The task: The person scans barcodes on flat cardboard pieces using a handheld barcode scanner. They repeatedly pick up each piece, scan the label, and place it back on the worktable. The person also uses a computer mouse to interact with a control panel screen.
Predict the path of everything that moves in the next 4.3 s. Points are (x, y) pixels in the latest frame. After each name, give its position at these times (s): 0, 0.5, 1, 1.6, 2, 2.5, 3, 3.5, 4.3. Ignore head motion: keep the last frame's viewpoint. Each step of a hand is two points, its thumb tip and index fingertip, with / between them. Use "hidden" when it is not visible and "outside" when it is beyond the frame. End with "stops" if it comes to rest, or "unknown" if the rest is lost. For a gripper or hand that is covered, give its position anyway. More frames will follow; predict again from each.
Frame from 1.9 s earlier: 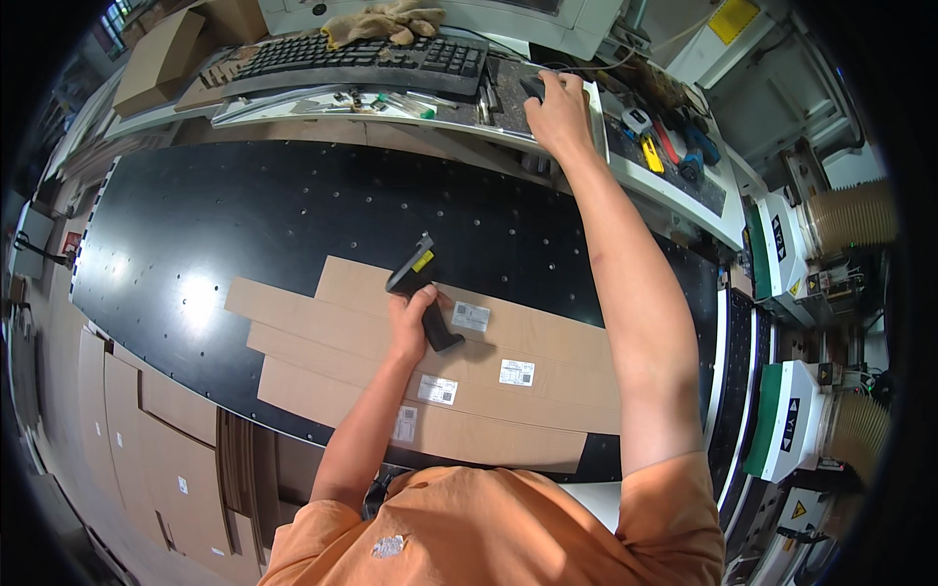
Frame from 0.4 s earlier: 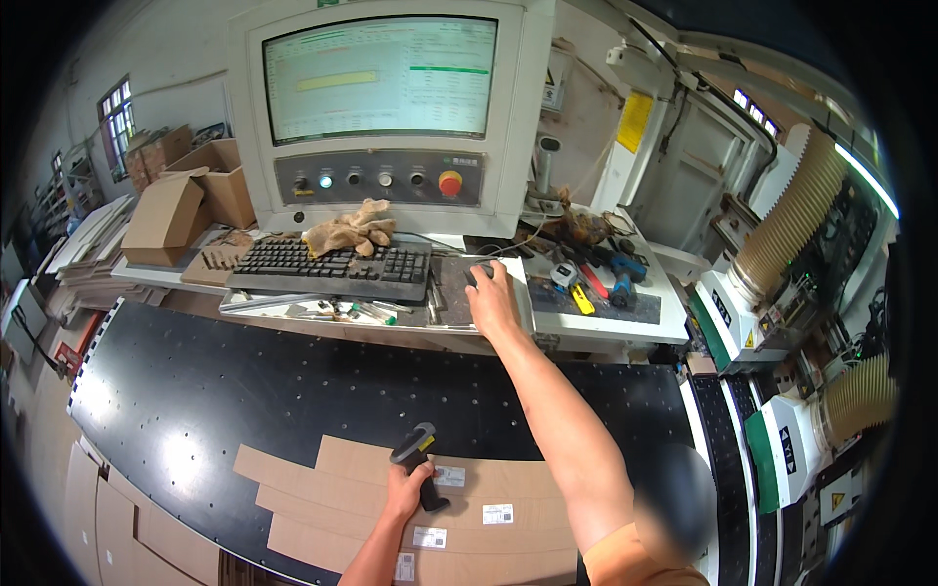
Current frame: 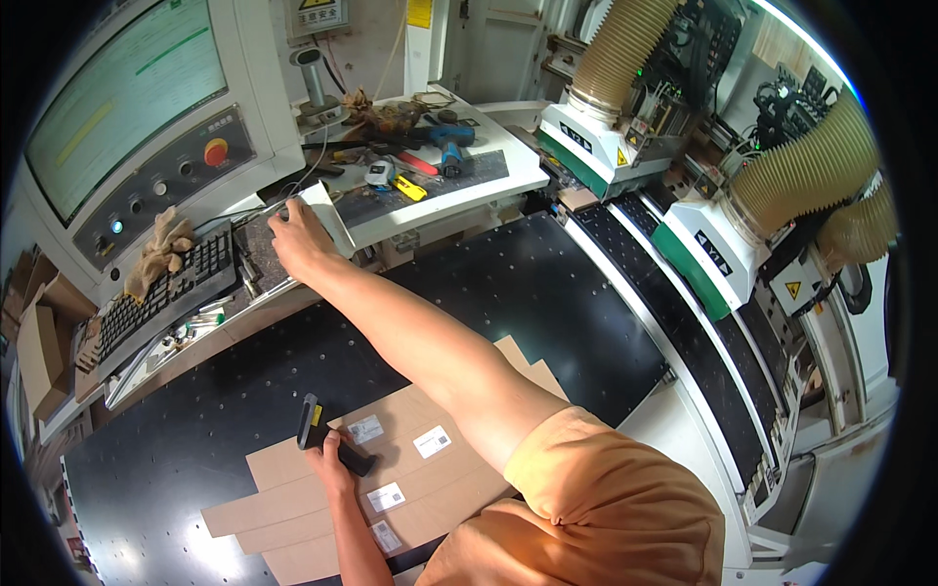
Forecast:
black handheld barcode scanner: (322, 434) (328, 432) (334, 428) (335, 429) (334, 429) (333, 429) (335, 428) (336, 428) (340, 421)
left hand: (332, 433)/(333, 430) (338, 433)/(339, 427) (344, 429)/(348, 425) (346, 427)/(350, 424) (347, 429)/(346, 424) (347, 428)/(345, 422) (348, 426)/(348, 423) (348, 427)/(349, 425) (354, 423)/(357, 422)

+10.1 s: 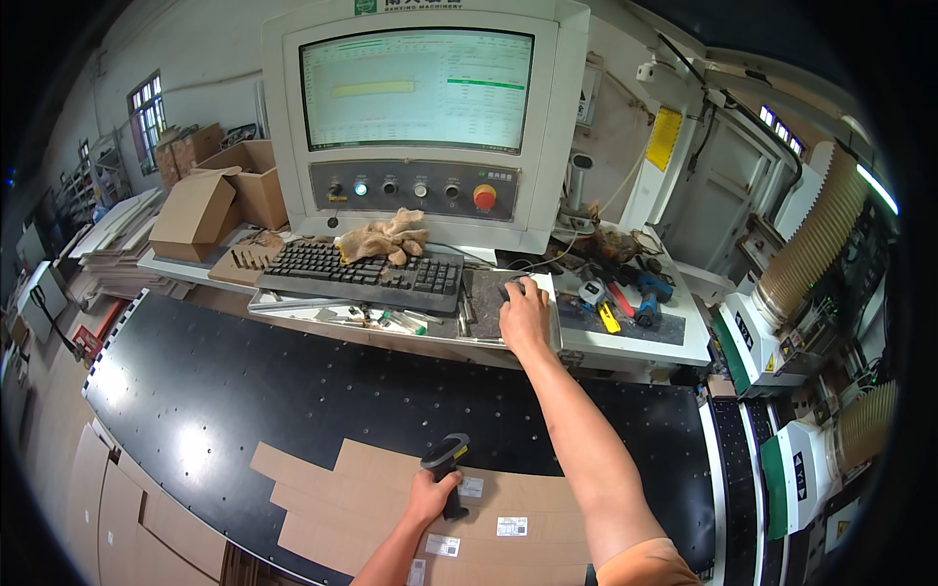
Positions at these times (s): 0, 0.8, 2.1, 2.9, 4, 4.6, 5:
black handheld barcode scanner: (446, 467) (444, 467) (385, 466) (379, 461) (411, 466) (371, 490) (353, 497)
tan labeled strip with two holes: (720, 387) (720, 387) (723, 385) (721, 383) (576, 412) (511, 495) (489, 505)
left hand: (459, 472)/(455, 477) (459, 474)/(456, 475) (391, 462)/(393, 471) (381, 456)/(387, 470) (419, 465)/(419, 470) (377, 488)/(392, 491) (360, 496)/(376, 499)
right hand: (508, 306)/(509, 287) (509, 305)/(511, 285) (701, 398)/(709, 389) (654, 398)/(670, 391) (526, 436)/(542, 401) (447, 509)/(456, 467) (432, 518)/(441, 478)

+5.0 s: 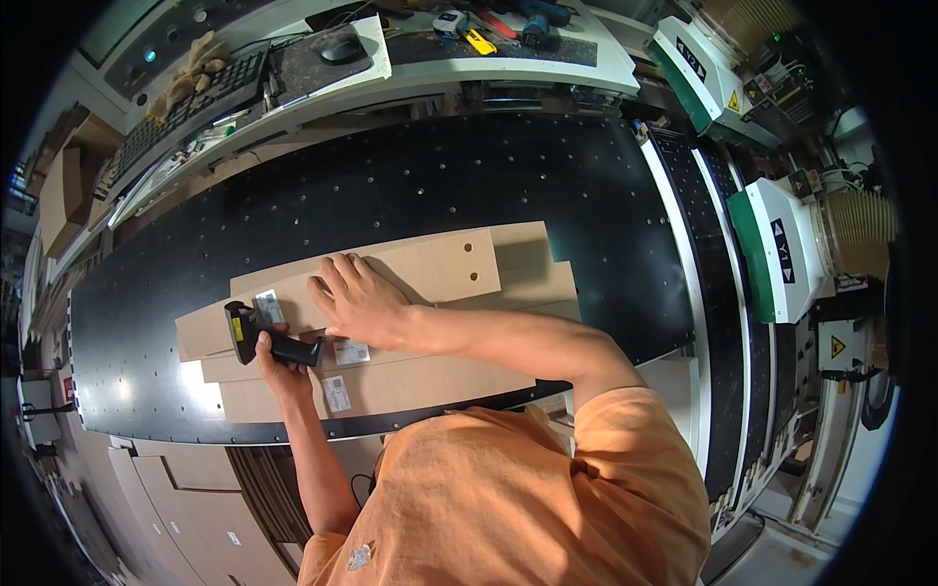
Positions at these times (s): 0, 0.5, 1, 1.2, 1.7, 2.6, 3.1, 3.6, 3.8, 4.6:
black handheld barcode scanner: (256, 338) (262, 386) (255, 385) (256, 383) (273, 373) (291, 368) stops
tan labeled strip with two holes: (334, 292) (324, 368) (323, 363) (321, 366) (326, 353) stops
plain tan labeled strip: (516, 249) (410, 236) (514, 131) (508, 127) (503, 163) (387, 143) stops
left hand: (260, 334)/(281, 328) (265, 379)/(275, 377) (257, 381)/(269, 381) (257, 379)/(269, 379) (280, 372)/(285, 366) (300, 369)/(292, 355) stops
right hand: (333, 326)/(319, 276) (415, 269)/(397, 223) (503, 165)/(511, 143) (498, 162)/(508, 141) (502, 216)/(508, 186) (339, 63)/(340, 38) stops

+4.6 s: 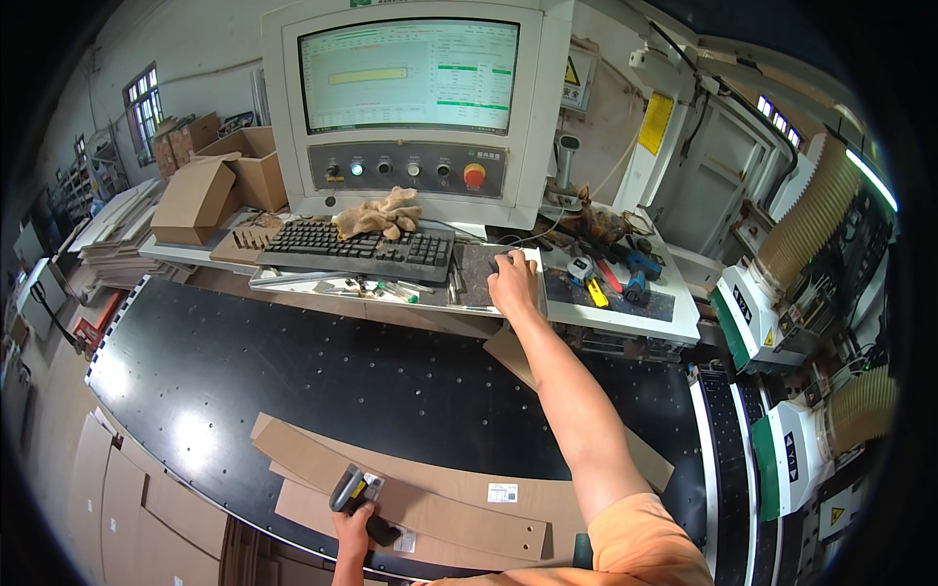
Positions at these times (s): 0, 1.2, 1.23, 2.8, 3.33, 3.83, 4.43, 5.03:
black handheld barcode scanner: (356, 501) (338, 497) (339, 496) (320, 502) (335, 504) (343, 501) stops
tan labeled strip with two holes: (396, 500) (393, 502) (394, 500) (395, 522) (395, 512) stops
plain tan labeled strip: (517, 359) (577, 413) (575, 414) (513, 438) stops
left hand: (368, 505)/(364, 492) (347, 496)/(346, 488) (349, 497)/(347, 489) (325, 503)/(328, 499) (344, 507)/(336, 493) (351, 505)/(345, 488) stops
right hand: (497, 276)/(499, 256) (583, 445)/(605, 412) (581, 447)/(602, 413) (537, 463)/(547, 422) (507, 297)/(518, 269) (494, 274)/(492, 260) stops

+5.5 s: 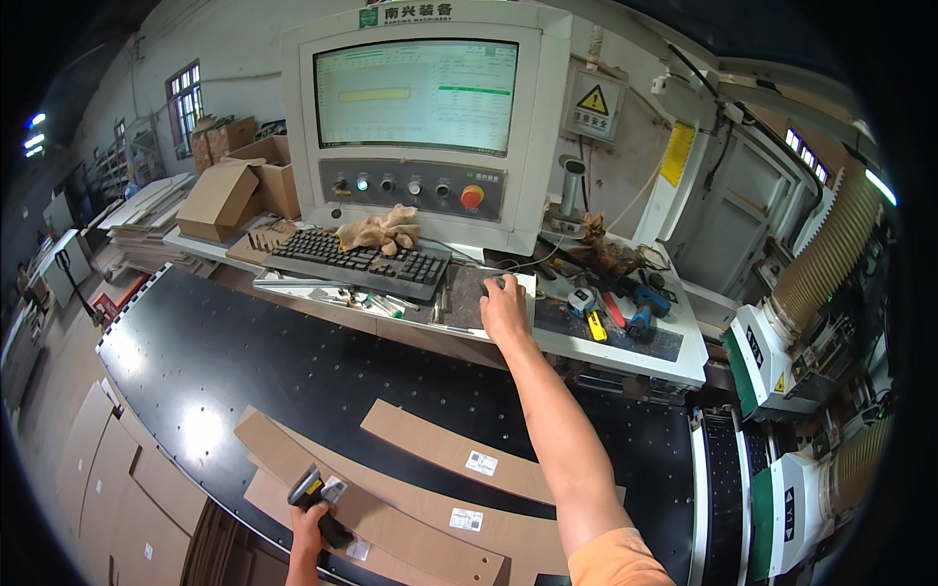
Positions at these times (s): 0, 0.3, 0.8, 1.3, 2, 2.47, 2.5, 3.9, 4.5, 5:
black handheld barcode scanner: (312, 501) (313, 501) (313, 502) (314, 501) (313, 501) (313, 501) (313, 501) (290, 492) (281, 486) (274, 484)
tan labeled strip with two holes: (363, 514) (361, 515) (360, 514) (361, 515) (362, 515) (361, 515) (361, 515) (355, 513) (345, 512) (336, 513)
plain tan labeled strip: (491, 467) (491, 467) (491, 467) (491, 467) (491, 467) (491, 467) (491, 467) (509, 471) (607, 405) (625, 393)
left hand: (322, 506)/(320, 487) (322, 506)/(320, 489) (323, 507)/(320, 488) (322, 506)/(320, 488) (322, 506)/(321, 488) (322, 507)/(319, 488) (322, 507)/(319, 488) (297, 493)/(300, 493) (286, 484)/(295, 490) (278, 481)/(288, 491)
right hand: (484, 300)/(488, 281) (487, 300)/(487, 283) (486, 300)/(485, 284) (484, 300)/(487, 281) (485, 299)/(488, 280) (488, 299)/(488, 284) (488, 299)/(488, 284) (455, 481)/(463, 443) (569, 419)/(587, 409) (591, 399)/(612, 399)

